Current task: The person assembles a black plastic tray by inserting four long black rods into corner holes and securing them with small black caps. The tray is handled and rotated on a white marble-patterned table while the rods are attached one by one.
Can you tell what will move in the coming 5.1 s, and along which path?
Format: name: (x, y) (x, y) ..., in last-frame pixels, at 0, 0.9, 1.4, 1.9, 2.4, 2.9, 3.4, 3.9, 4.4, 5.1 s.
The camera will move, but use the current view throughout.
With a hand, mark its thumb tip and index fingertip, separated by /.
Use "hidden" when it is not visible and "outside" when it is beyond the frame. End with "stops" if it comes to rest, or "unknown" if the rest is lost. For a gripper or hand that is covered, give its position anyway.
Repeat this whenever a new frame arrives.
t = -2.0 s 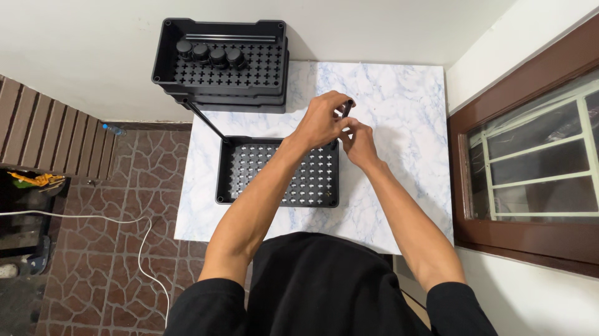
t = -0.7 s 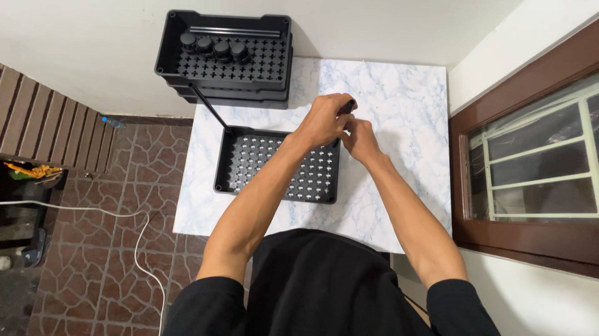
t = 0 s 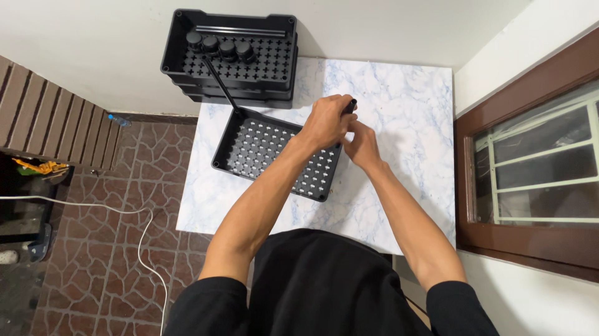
black perforated plastic tray: (277, 154) (280, 152) (281, 165) (284, 167) (286, 166) (316, 159) (312, 159) (244, 186) (207, 192) (181, 209)
long black rod: (346, 118) (345, 124) (342, 120) (345, 122) (343, 122) (335, 91) (255, 92) (230, 131) (236, 131) (233, 138)
left hand: (353, 116)/(348, 110) (368, 95)/(343, 117) (369, 94)/(354, 112) (375, 108)/(345, 113) (351, 115)/(345, 114) (332, 70)/(326, 70) (225, 99)/(225, 98) (205, 149)/(220, 148) (232, 133)/(231, 152) (238, 126)/(233, 151)
right hand: (338, 136)/(344, 123) (331, 160)/(337, 146) (333, 162)/(338, 147) (334, 159)/(338, 144) (337, 155)/(337, 138) (356, 125)/(357, 99) (326, 90)/(318, 58) (282, 93)/(276, 76) (279, 84)/(283, 83) (276, 85)/(280, 84)

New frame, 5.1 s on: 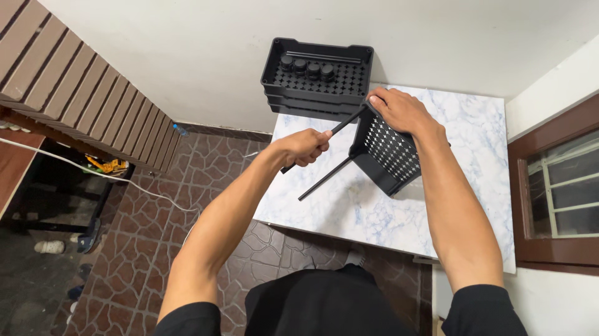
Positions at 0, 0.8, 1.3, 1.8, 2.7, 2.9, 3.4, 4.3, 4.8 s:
left hand: (331, 129)/(322, 150) (335, 127)/(327, 147) (340, 129)/(328, 154) (343, 126)/(330, 143) (342, 128)/(327, 138) (346, 127)/(330, 136) (347, 123)/(336, 143) (347, 127)/(335, 142) (346, 122)/(341, 147)

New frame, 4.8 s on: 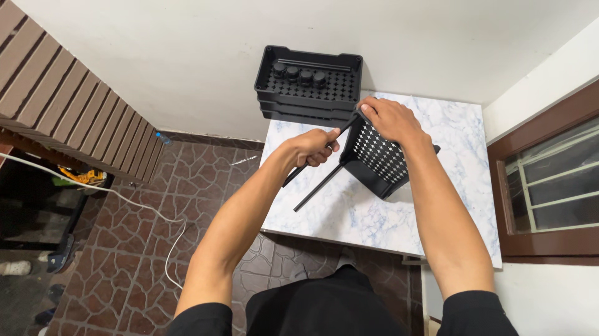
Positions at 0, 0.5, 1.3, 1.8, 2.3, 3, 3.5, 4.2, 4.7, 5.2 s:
long black rod: (320, 150) (318, 147) (316, 148) (317, 148) (314, 144) (308, 145) (310, 143) (316, 153) (319, 151) (328, 165)
left hand: (340, 127)/(336, 151) (340, 134)/(325, 145) (342, 135)/(325, 143) (333, 131)/(320, 152) (331, 139)/(312, 150) (318, 145)/(303, 154) (319, 135)/(300, 156) (318, 145)/(320, 167) (324, 154)/(313, 163) (333, 169)/(320, 179)
right hand: (364, 106)/(362, 106) (365, 105)/(363, 108) (365, 107)/(363, 109) (364, 106)/(362, 108) (364, 107)/(362, 107) (364, 104)/(362, 105) (363, 104)/(363, 105) (363, 109)/(360, 110) (362, 110)/(359, 108) (385, 142)/(384, 118)

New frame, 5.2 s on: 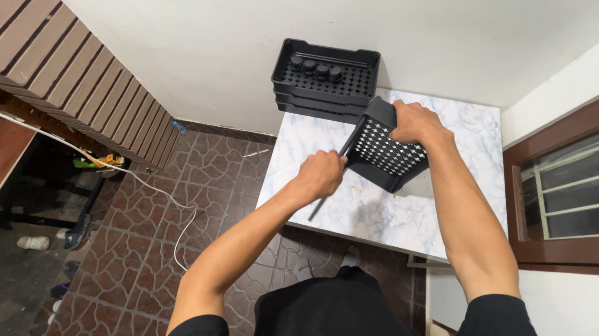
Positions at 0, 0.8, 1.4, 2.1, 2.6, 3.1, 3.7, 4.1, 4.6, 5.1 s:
black perforated plastic tray: (386, 149) (340, 130) (320, 109) (318, 108) (318, 109) (345, 129) (375, 150) (378, 136) (362, 138) (364, 152)
long black rod: (341, 155) (351, 179) (374, 142) (366, 146) (346, 118) (350, 70) (397, 46) (447, 34) (437, 62) (444, 90)
left hand: (345, 159)/(331, 168) (325, 137)/(309, 113) (323, 133)/(300, 120) (315, 134)/(296, 121) (303, 105)/(284, 99) (325, 84)/(319, 83) (368, 90)/(360, 90) (341, 115)/(346, 116) (296, 107)/(306, 115) (309, 125)/(309, 131)
right hand: (398, 136)/(400, 112) (348, 114)/(321, 98) (338, 135)/(353, 138) (336, 133)/(343, 147) (357, 106)/(355, 109) (379, 94)/(395, 62) (399, 86)/(395, 85) (425, 99)/(425, 102) (420, 129)/(419, 131) (421, 152)/(423, 144)

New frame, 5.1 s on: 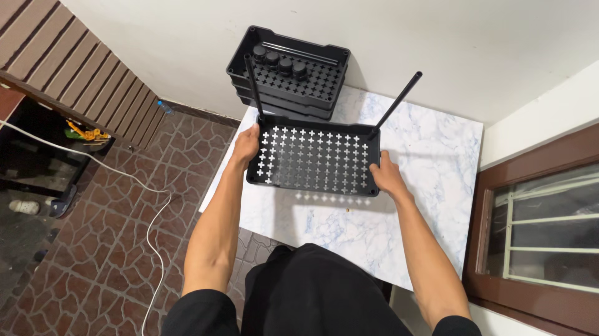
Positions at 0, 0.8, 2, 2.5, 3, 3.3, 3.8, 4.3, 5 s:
black perforated plastic tray: (314, 158) (340, 180) (341, 173) stops
long black rod: (398, 101) (421, 142) (415, 136) stops
long black rod: (299, 55) (299, 55) (299, 55) (299, 55) (301, 54) (298, 60) (296, 32) (287, 46) (288, 85)
left hand: (257, 124)/(261, 130) (292, 149)/(293, 146) (249, 66)/(252, 65) (267, 36)/(272, 36) (280, 50)/(288, 46) (275, 50)/(283, 46) (255, 11)/(268, 4) (249, 38)/(255, 48) (241, 81)/(245, 72)
right hand: (374, 164)/(379, 156) (393, 194)/(398, 187) (329, 105)/(332, 106) (307, 67)/(308, 66) (317, 70)/(318, 51) (320, 71)/(315, 55) (326, 31)/(326, 30) (307, 25)/(313, 20) (340, 91)/(342, 86)

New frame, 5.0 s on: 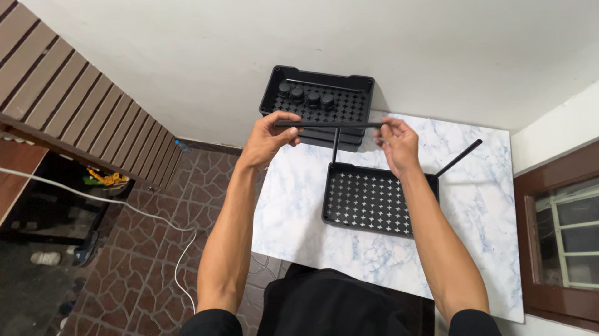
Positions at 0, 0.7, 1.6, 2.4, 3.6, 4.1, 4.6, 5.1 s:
long black rod: (329, 124) (337, 155) (316, 196) (330, 203) (343, 203) stops
left hand: (297, 129)/(299, 120) (337, 141)/(338, 139) (317, 191)/(315, 186) (337, 203)/(333, 191) (356, 206)/(346, 194) (356, 208)/(345, 196) (355, 206)/(345, 193) (358, 207)/(350, 190)
right hand: (383, 126)/(384, 121) (355, 188)/(351, 185) (333, 216)/(329, 211) (332, 216)/(327, 207) (343, 208)/(343, 202) (341, 209)/(339, 204) (342, 210)/(339, 205) (346, 209)/(339, 206)

